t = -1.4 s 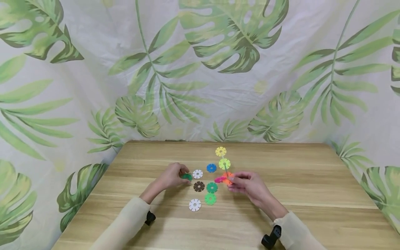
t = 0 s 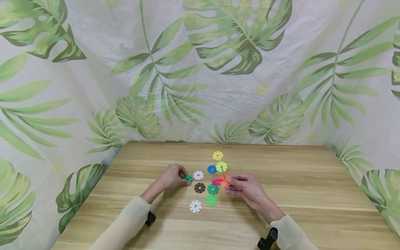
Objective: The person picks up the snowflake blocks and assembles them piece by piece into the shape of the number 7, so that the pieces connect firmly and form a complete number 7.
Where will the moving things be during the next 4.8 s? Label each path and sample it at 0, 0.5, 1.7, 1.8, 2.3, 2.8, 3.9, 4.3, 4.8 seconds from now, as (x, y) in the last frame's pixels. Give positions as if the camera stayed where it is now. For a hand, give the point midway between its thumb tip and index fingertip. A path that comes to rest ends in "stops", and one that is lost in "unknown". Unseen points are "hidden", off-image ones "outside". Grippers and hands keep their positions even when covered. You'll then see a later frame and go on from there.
dark green snowflake block: (188, 178) (195, 183) (208, 183) (208, 183) (210, 184) (211, 184) (213, 180) stops
left hand: (182, 180) (187, 180) (198, 181) (198, 181) (201, 182) (203, 183) (201, 187) (191, 201) (190, 204)

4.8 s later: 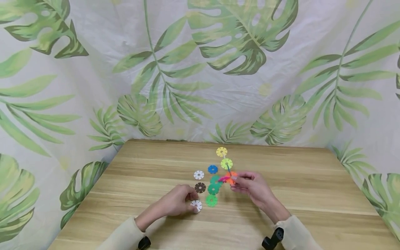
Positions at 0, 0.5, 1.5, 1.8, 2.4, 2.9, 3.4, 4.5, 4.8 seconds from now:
white snowflake block: (196, 206) (196, 205) (195, 205) (200, 200) (203, 188) (204, 186) (207, 185) (213, 182) (214, 181)
left hand: (191, 204) (191, 204) (190, 203) (192, 195) (194, 186) (195, 186) (198, 188) (203, 185) (205, 184)

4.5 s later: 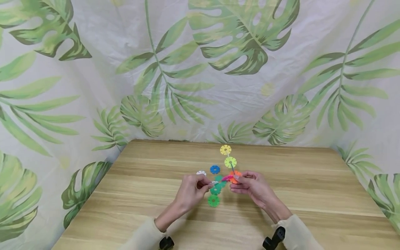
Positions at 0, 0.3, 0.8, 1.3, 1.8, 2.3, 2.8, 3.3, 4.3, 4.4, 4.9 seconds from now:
multicolored snowflake block chain: (234, 175) (235, 173) (235, 173) (241, 176) (247, 174) stops
dark green snowflake block: (221, 181) (222, 180) (221, 180) (227, 183) (232, 182) stops
white snowflake block: (214, 183) (215, 182) (215, 182) (221, 187) (226, 184) (225, 182) stops
white snowflake block: (201, 174) (201, 174) (201, 174) (201, 174) (201, 175) (202, 175) (202, 174) (212, 178) (216, 185) stops
left hand: (205, 185) (207, 184) (207, 185) (199, 180) (194, 174) (196, 174) (196, 174) (203, 175) (206, 183) stops
right hand: (229, 178) (230, 174) (219, 180) (220, 185) (225, 183) (225, 181) (224, 180) (226, 178) (226, 178) (226, 178) (224, 181)

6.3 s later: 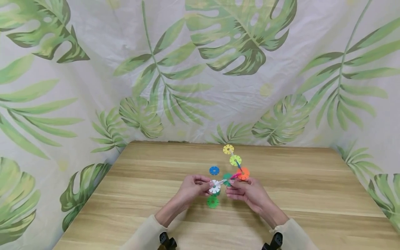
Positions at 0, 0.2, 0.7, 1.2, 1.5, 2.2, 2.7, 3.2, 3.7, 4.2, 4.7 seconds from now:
multicolored snowflake block chain: (242, 172) (242, 173) (246, 172) (248, 172) (248, 173) (247, 172) (248, 171) (250, 171) (249, 171) (250, 169) (252, 164)
dark green snowflake block: (227, 180) (228, 180) (231, 179) (233, 179) (233, 179) (232, 179) (233, 178) (235, 177) (235, 177) (235, 176) (240, 172)
white snowflake block: (222, 181) (222, 182) (225, 181) (227, 181) (227, 181) (226, 180) (227, 180) (229, 178) (229, 179) (229, 177) (233, 174)
white snowflake block: (214, 186) (215, 187) (217, 186) (219, 186) (219, 186) (219, 185) (219, 184) (222, 182) (222, 184) (221, 182) (226, 180)
brown snowflake block: hidden hidden (202, 188) (201, 188) (201, 187) (202, 186) (205, 188) (211, 186) (213, 186) (214, 184) (220, 184)
left hand: (206, 182) (205, 184) (197, 187) (197, 188) (197, 187) (195, 188) (197, 186) (201, 187) (204, 188) (204, 187) (210, 186)
right hand: (221, 181) (222, 181) (225, 180) (227, 180) (227, 180) (227, 180) (227, 179) (230, 178) (229, 178) (228, 177) (224, 177)

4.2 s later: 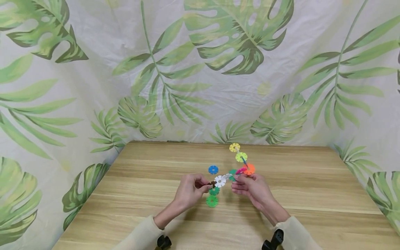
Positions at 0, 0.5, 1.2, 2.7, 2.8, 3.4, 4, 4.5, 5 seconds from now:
multicolored snowflake block chain: (248, 168) (250, 162) (254, 165) (260, 164) stops
dark green snowflake block: (234, 175) (238, 171) (240, 172) (246, 171) stops
white snowflake block: (228, 176) (231, 173) (233, 173) (239, 173) stops
white snowflake block: (220, 181) (225, 179) (225, 179) (231, 178) stops
brown snowflake block: (213, 183) (218, 183) (219, 181) (223, 182) stops
blue snowflake block: (213, 169) (213, 169) (213, 169) (214, 169) (214, 169) (213, 169) (214, 172) (216, 183) (215, 188)
left hand: (203, 186) (209, 185) (210, 183) (206, 169) (207, 169) (207, 168) (207, 168) (208, 180) (206, 185)
right hand: (227, 176) (223, 176) (219, 180) (225, 180) stops

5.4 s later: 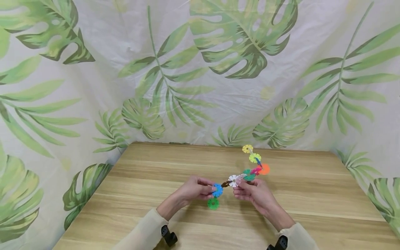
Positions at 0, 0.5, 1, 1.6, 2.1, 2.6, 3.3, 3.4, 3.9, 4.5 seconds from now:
multicolored snowflake block chain: (262, 168) (263, 168) (260, 167) (260, 168) (268, 166) (280, 162) (282, 162) (282, 163) (281, 164) (277, 163)
dark green snowflake block: (249, 175) (250, 175) (248, 176) (248, 176) (256, 174) (267, 169) (269, 169) (268, 169) (268, 170) (264, 169)
white snowflake block: (242, 176) (243, 177) (241, 178) (242, 178) (250, 176) (260, 171) (262, 170) (261, 171) (261, 171) (257, 170)
white snowflake block: (234, 181) (235, 181) (233, 183) (234, 184) (242, 181) (253, 176) (254, 176) (254, 175) (253, 176) (249, 176)
brown snowflake block: (226, 184) (227, 185) (226, 187) (227, 188) (234, 185) (245, 180) (246, 179) (246, 179) (245, 179) (242, 178)
blue snowflake block: (217, 190) (218, 190) (220, 192) (221, 193) (228, 190) (238, 183) (239, 182) (239, 183) (239, 183) (235, 182)
left hand: (209, 187) (210, 187) (211, 188) (213, 188) (220, 186) (210, 188) (208, 191) (208, 191) (208, 192) (213, 188)
right hand: (228, 182) (229, 182) (227, 184) (228, 185) (223, 190) (232, 183) (234, 183) (234, 183) (233, 183) (230, 182)

